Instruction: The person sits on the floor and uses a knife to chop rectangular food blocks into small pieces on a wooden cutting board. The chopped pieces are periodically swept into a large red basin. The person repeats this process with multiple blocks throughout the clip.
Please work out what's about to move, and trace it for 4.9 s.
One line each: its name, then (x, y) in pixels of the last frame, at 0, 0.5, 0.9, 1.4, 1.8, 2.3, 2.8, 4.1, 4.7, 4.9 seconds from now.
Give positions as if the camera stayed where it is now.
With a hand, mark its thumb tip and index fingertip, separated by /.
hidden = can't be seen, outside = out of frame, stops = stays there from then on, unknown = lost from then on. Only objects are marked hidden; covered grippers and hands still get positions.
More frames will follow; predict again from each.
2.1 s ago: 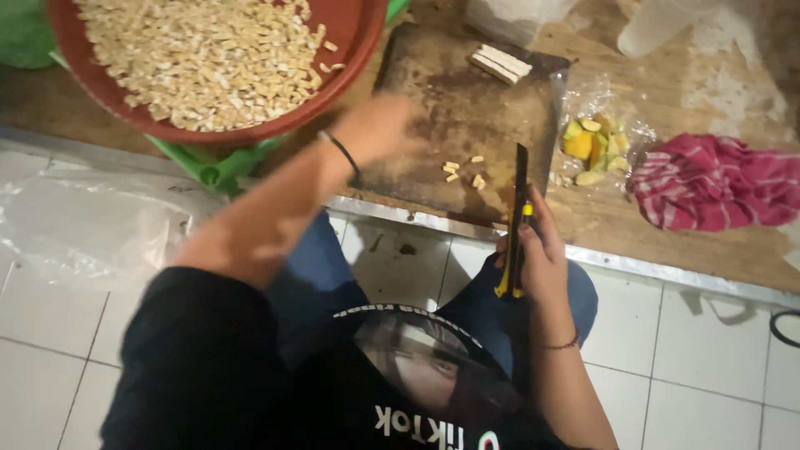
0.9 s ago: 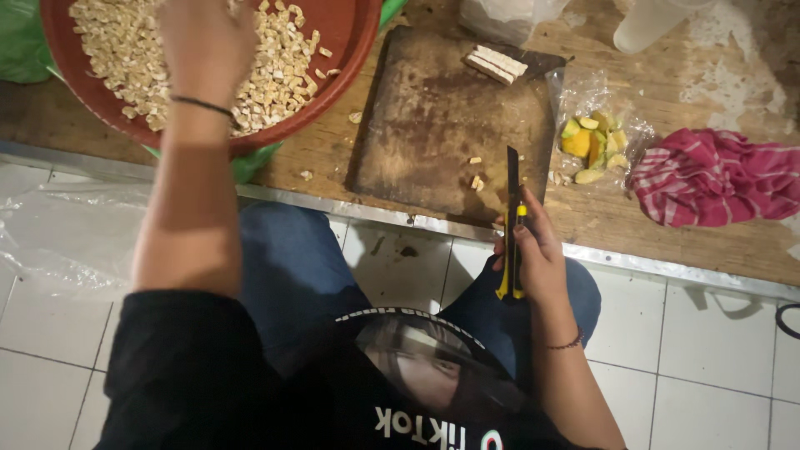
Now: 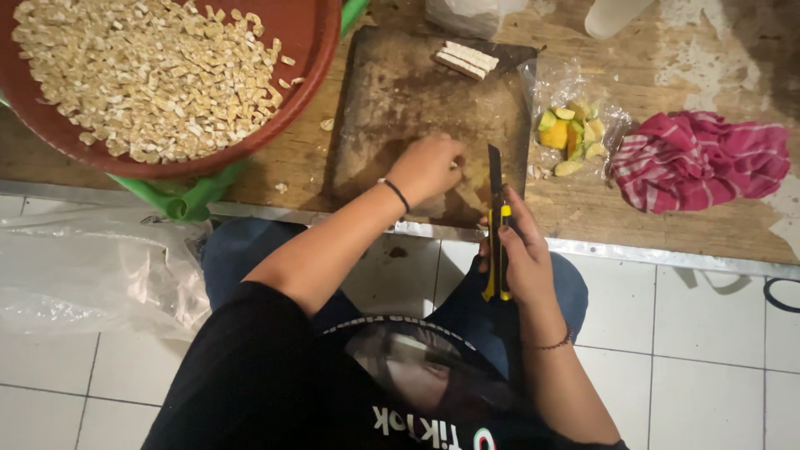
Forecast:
black and yellow utility knife: (498, 222) (492, 226) (489, 232) (479, 242) (481, 238) (489, 224) (480, 226) (456, 247) stops
pale tempeh strip: (461, 65) (461, 65) (461, 65) (459, 79) (453, 104) (422, 183) (425, 186) (432, 197) stops
left hand: (456, 170)/(457, 163) (221, 41)/(225, 28) (407, 92)/(408, 83) (447, 83)/(449, 78) (437, 110)/(440, 106) (412, 199)/(413, 187) (432, 192)/(432, 181) (437, 204)/(435, 201) stops
right hand: (502, 230)/(509, 189) (497, 234)/(500, 193) (493, 240)/(497, 201) (484, 248)/(486, 210) (483, 244)/(487, 205) (492, 231)/(496, 193) (481, 240)/(480, 206) (456, 263)/(456, 223) (456, 261)/(455, 223) (463, 267)/(462, 229)

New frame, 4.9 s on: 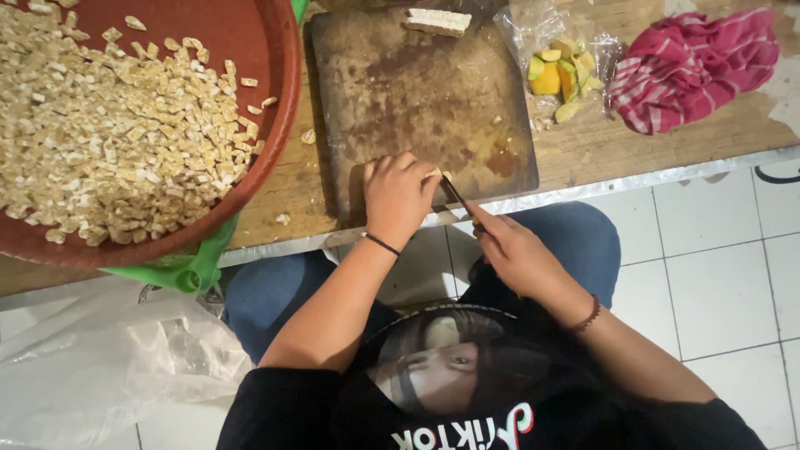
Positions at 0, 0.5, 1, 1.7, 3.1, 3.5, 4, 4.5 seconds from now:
black and yellow utility knife: (474, 221) (465, 216) (461, 211) (467, 211) (460, 212) (455, 208) (466, 217) (457, 212)
right hand: (481, 236)/(469, 199) (470, 229)/(459, 191) (467, 223)/(453, 185) (476, 226)/(463, 188) (468, 226)/(454, 189) (462, 220)/(447, 182) (473, 232)/(460, 196) (465, 224)/(451, 186)

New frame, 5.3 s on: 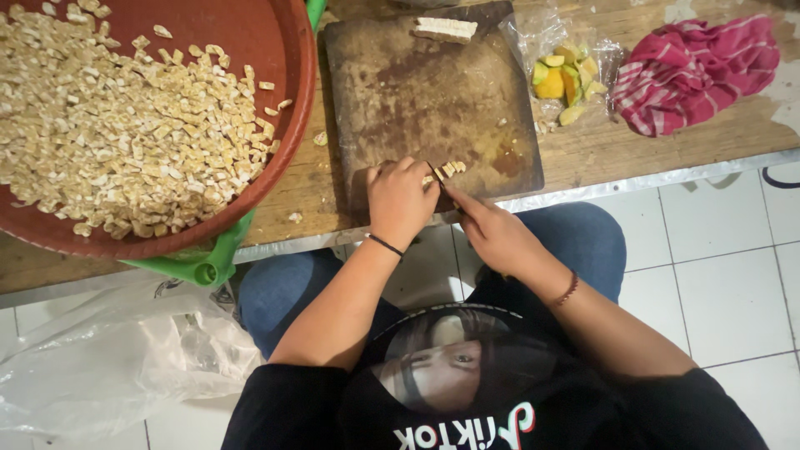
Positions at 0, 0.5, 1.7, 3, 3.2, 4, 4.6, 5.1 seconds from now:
black and yellow utility knife: (460, 210) (472, 209) (471, 210) (466, 203) (473, 198) (460, 205) stops
pale tempeh strip: (428, 180) (426, 175) (425, 167) (425, 159) (428, 162) (423, 168) stops
left hand: (435, 182)/(428, 175) (438, 184)/(426, 163) (431, 173)/(423, 153) (431, 162)/(425, 157) (435, 168)/(426, 158) (428, 170)/(424, 165) stops
right hand: (466, 220)/(450, 183) (480, 222)/(467, 187) (475, 221)/(462, 187) (470, 213)/(455, 179) (478, 207)/(466, 173) (465, 214)/(452, 179) (470, 222)/(455, 189) (469, 216)/(455, 182)

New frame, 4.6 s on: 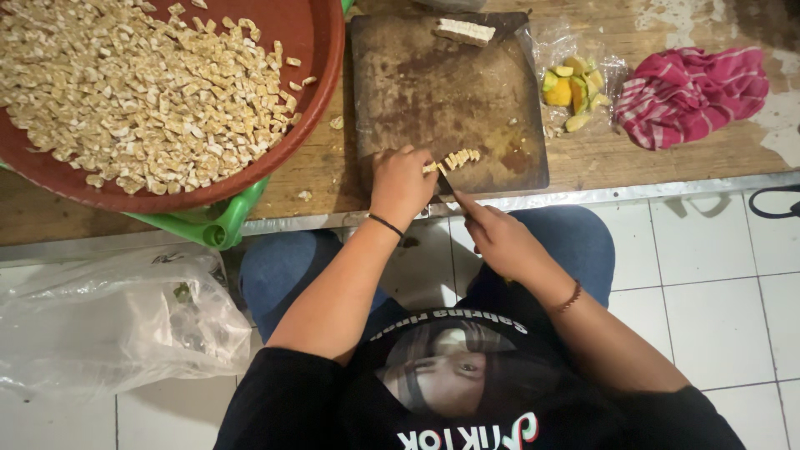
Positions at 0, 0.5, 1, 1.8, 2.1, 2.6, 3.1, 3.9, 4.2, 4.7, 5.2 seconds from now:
right hand: (471, 225)/(457, 192) (470, 218)/(458, 184) (463, 212)/(447, 179) (472, 220)/(460, 186) (466, 220)/(452, 185) (463, 217)/(449, 184) (474, 222)/(461, 188) (460, 221)/(447, 186) stops

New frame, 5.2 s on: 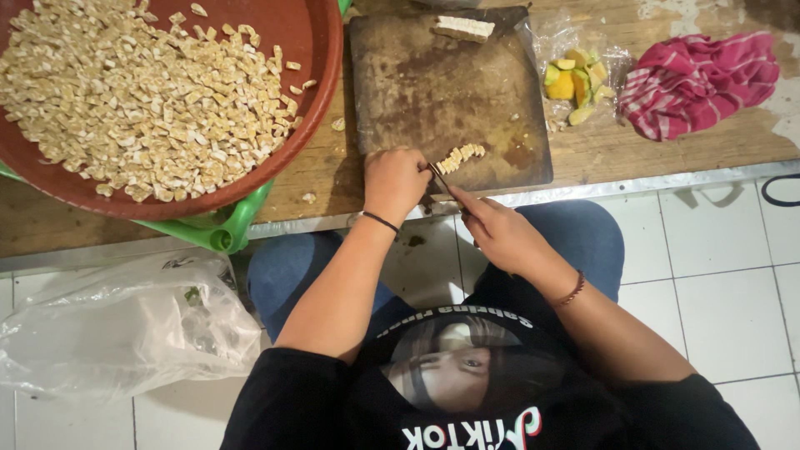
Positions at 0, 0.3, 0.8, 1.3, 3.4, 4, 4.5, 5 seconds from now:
black and yellow utility knife: (461, 207) (460, 207) (466, 206) (497, 185) (503, 174) (492, 187) (500, 183) (485, 194)
pale tempeh strip: (464, 29) (464, 29) (464, 29) (464, 29) (464, 29) (458, 36) (416, 139) (434, 159)
left hand: (427, 172)/(423, 171) (427, 172)/(423, 171) (424, 170)/(420, 164) (457, 184)/(450, 133) outside (441, 31)/(443, 31) (400, 159)/(395, 149) (439, 163)/(431, 154)
right hand: (468, 219)/(454, 185) (465, 215)/(450, 183) (471, 217)/(457, 185) (504, 188)/(494, 152) (510, 180)/(505, 140) (498, 193)/(493, 152) (507, 189)/(503, 147) (492, 210)/(479, 173)

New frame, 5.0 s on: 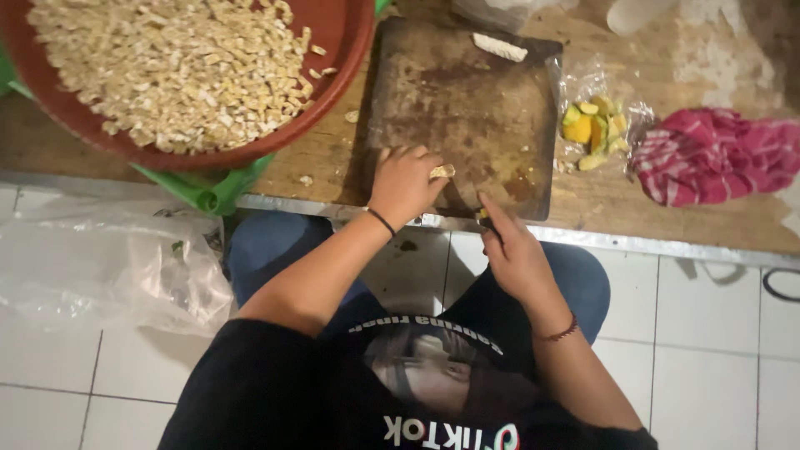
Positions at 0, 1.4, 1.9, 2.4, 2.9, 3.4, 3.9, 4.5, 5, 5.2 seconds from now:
black and yellow utility knife: (482, 217) (475, 233) (474, 228) (468, 227) (469, 233) (466, 226) (463, 225) (474, 232) (468, 229) (465, 229)
left hand: (446, 176)/(440, 165) (450, 185)/(445, 181) (447, 185)/(443, 180) (447, 189)/(442, 184) (447, 186)/(443, 181) (445, 186)/(442, 178) (443, 188)/(437, 184) (448, 192)/(440, 178) (445, 188)/(438, 182) (443, 189)/(437, 184)
right hand: (485, 234)/(482, 196) (479, 248)/(473, 212) (478, 241)/(472, 205) (473, 239)/(466, 203) (473, 247)/(468, 211) (470, 239)/(464, 203) (467, 234)/(460, 197) (475, 244)/(471, 209) (473, 244)/(468, 205) (468, 242)/(463, 206)

